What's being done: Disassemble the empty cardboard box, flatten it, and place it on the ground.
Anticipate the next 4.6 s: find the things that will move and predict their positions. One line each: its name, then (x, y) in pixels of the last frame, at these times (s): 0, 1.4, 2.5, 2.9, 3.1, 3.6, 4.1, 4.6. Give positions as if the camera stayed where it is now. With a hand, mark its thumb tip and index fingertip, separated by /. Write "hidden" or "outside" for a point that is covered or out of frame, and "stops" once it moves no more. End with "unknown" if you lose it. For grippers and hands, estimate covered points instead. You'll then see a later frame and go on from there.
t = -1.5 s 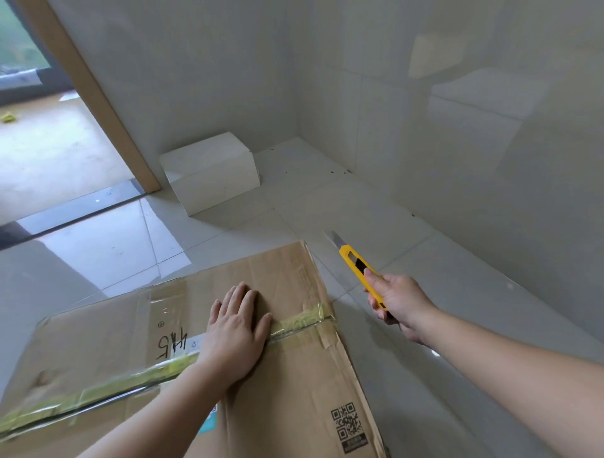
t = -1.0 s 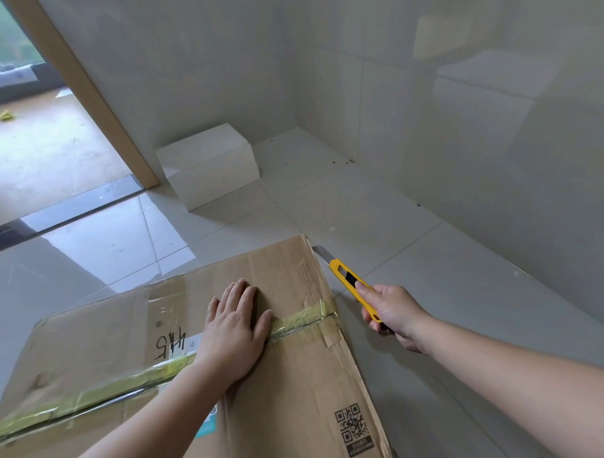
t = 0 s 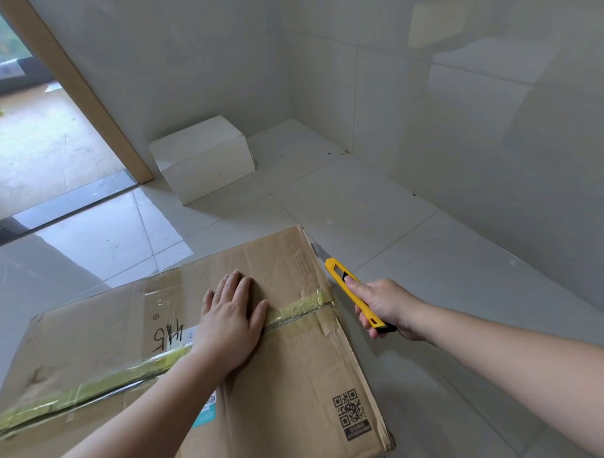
brown cardboard box: (193, 359) (194, 362) (192, 367) (191, 366) (191, 366) (187, 365) (198, 364) (187, 373)
yellow utility knife: (351, 287) (393, 352) (445, 443) (454, 448) (465, 416) (415, 314) (265, 419) outside
left hand: (264, 297)/(249, 271) (265, 297)/(250, 266) (265, 298)/(249, 267) (265, 297)/(249, 266) (264, 296)/(248, 266) (247, 290)/(231, 263) (169, 283)/(164, 278) (170, 287)/(161, 278)
right hand: (344, 276)/(356, 309) (377, 343)/(406, 370) (422, 436)/outside (439, 442)/outside (451, 418)/(503, 433) (420, 336)/(435, 344) (280, 441)/(288, 397) outside/(272, 428)

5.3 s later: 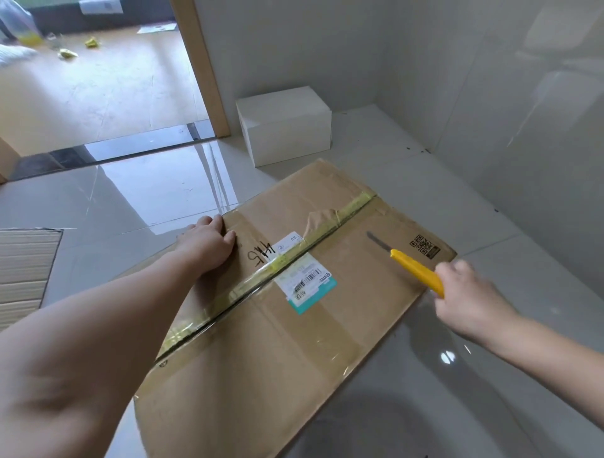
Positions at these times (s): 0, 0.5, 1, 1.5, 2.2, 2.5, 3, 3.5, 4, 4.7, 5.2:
brown cardboard box: (288, 276) (289, 276) (309, 281) (311, 269) (328, 263) (360, 257) (373, 249) (386, 230) stops
yellow utility knife: (415, 268) (419, 269) (407, 299) (412, 254) (446, 305) (467, 238) (536, 301) (555, 321) (538, 326) (529, 337) (493, 357)
left hand: (232, 229)/(220, 220) (235, 235)/(221, 232) (253, 245)/(227, 243) (257, 253)/(226, 266) (270, 258)/(238, 275) (307, 263)/(278, 284) (322, 252)/(292, 264) (399, 303)/(382, 303) (413, 320)/(384, 317) (409, 338)/(387, 328) (402, 334)/(387, 328)
right hand: (431, 289)/(444, 285) (396, 279)/(398, 280) (392, 319)/(394, 320) (404, 272)/(404, 272) (436, 327)/(438, 334) (459, 253)/(460, 258) (519, 307)/(525, 319) (548, 310)/(538, 324) (540, 312)/(521, 316) (528, 327)/(511, 329) (488, 345)/(476, 350)

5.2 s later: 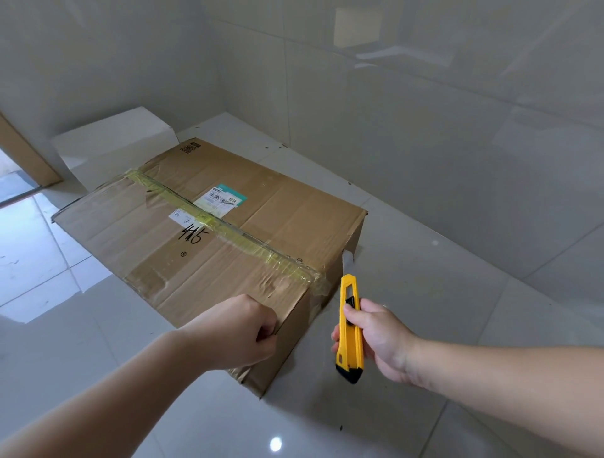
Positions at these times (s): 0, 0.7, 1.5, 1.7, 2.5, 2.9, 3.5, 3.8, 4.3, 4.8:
yellow utility knife: (350, 316) (367, 326) (353, 335) (355, 339) (370, 318) (338, 326) (345, 309) (352, 291) (355, 293) (350, 281)
left hand: (268, 334)/(249, 336) (267, 332)/(252, 336) (276, 323)/(262, 329) (275, 322)/(263, 329) (281, 304)/(261, 318) (259, 290)/(239, 308) (269, 302)/(249, 317) (292, 321)/(266, 325) (285, 312)/(270, 323) (286, 313)/(272, 322)
right hand: (343, 308)/(337, 316) (357, 315)/(357, 329) (342, 309)/(341, 333) (342, 315)/(343, 338) (378, 328)/(370, 301) (353, 333)/(334, 304) (355, 314)/(340, 287) (363, 295)/(347, 272) (365, 297)/(350, 277) (348, 285)/(339, 253)

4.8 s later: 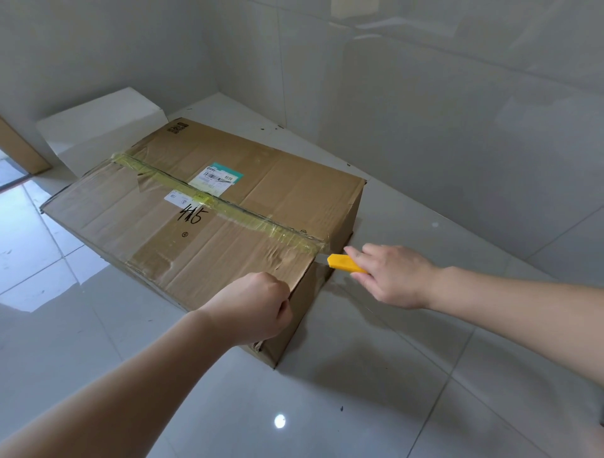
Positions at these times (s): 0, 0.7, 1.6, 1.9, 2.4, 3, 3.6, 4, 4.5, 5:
brown cardboard box: (219, 219) (219, 219) (235, 220) (243, 216) (243, 215) (241, 216) (225, 222) (227, 219) stops
yellow utility knife: (349, 263) (350, 258) (399, 265) (391, 255) (376, 265) (373, 250) (360, 219) (328, 209) (336, 203) (335, 199)
left hand: (283, 297)/(269, 307) (284, 296)/(269, 306) (339, 223)/(322, 228) (330, 219)/(326, 229) (330, 220)/(329, 229) (332, 219)/(326, 226) (271, 237)/(287, 231) (313, 255)/(301, 228) (317, 260)/(303, 228) (313, 263)/(292, 230)
right hand: (347, 268)/(338, 235) (347, 262)/(346, 236) (400, 268)/(395, 249) (392, 256)/(390, 243) (380, 268)/(373, 247) (377, 249)/(366, 231) (367, 222)/(368, 220) (319, 221)/(333, 215) (334, 222)/(337, 193) (334, 213)/(340, 190)

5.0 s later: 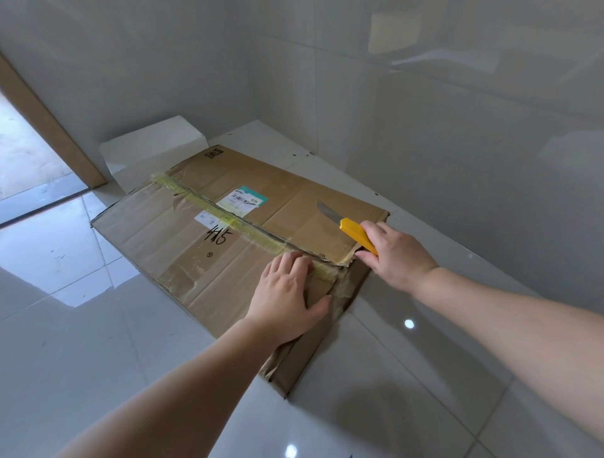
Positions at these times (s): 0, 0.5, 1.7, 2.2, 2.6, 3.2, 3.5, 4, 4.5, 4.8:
brown cardboard box: (247, 245) (245, 244) (253, 252) (264, 250) (258, 250) (243, 242) (242, 242) (237, 238) (245, 242) (245, 244)
yellow utility knife: (358, 234) (341, 249) (330, 214) (312, 191) (249, 181) (188, 179) (188, 183) (178, 180) (192, 189) (200, 196)
left hand: (330, 299)/(312, 263) (309, 296)/(297, 266) (262, 287)/(248, 257) (235, 248)/(223, 234) (181, 199)/(181, 195) (170, 181)/(177, 186) (167, 182)/(174, 188) (165, 178)/(170, 185) stops
right hand: (355, 248)/(363, 225) (334, 256)/(342, 257) (326, 214)/(343, 220) (314, 194)/(327, 197) (250, 188)/(264, 188) (196, 184)/(200, 185) (193, 186)/(200, 188) (184, 186)/(188, 185) (200, 194)/(203, 194) (206, 201)/(212, 202)

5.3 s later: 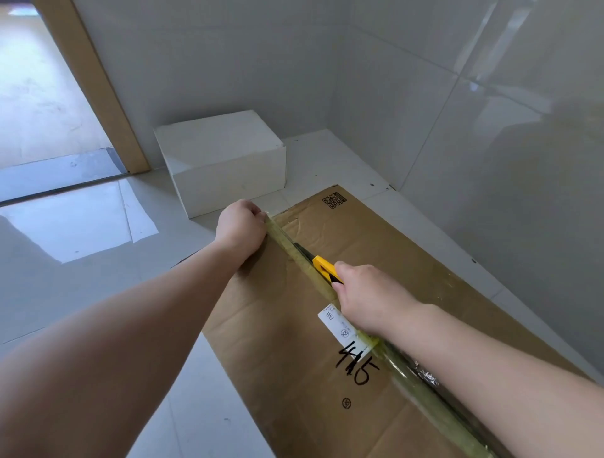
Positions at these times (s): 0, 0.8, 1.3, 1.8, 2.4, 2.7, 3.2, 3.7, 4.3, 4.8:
brown cardboard box: (357, 332) (372, 345) (375, 349) (377, 354) (378, 360) (378, 362) (378, 371) (378, 374) (382, 383) (398, 390)
yellow utility knife: (327, 270) (356, 300) (372, 317) (393, 339) (428, 377) (448, 397) (495, 445) outside outside outside
left hand: (259, 209)/(259, 215) (274, 228)/(292, 223) (303, 271)/(326, 277) (325, 291)/(342, 296) (345, 314)/(367, 323) (358, 331)/(379, 341) (395, 365)/(406, 377) (421, 387)/(430, 399) (461, 427)/(472, 441) outside
right hand: (334, 280)/(343, 285) (362, 310)/(364, 305) (381, 329)/(379, 310) (403, 352)/(400, 332) (438, 393)/(444, 390) (457, 417)/(465, 411) outside/(512, 457) outside outside outside

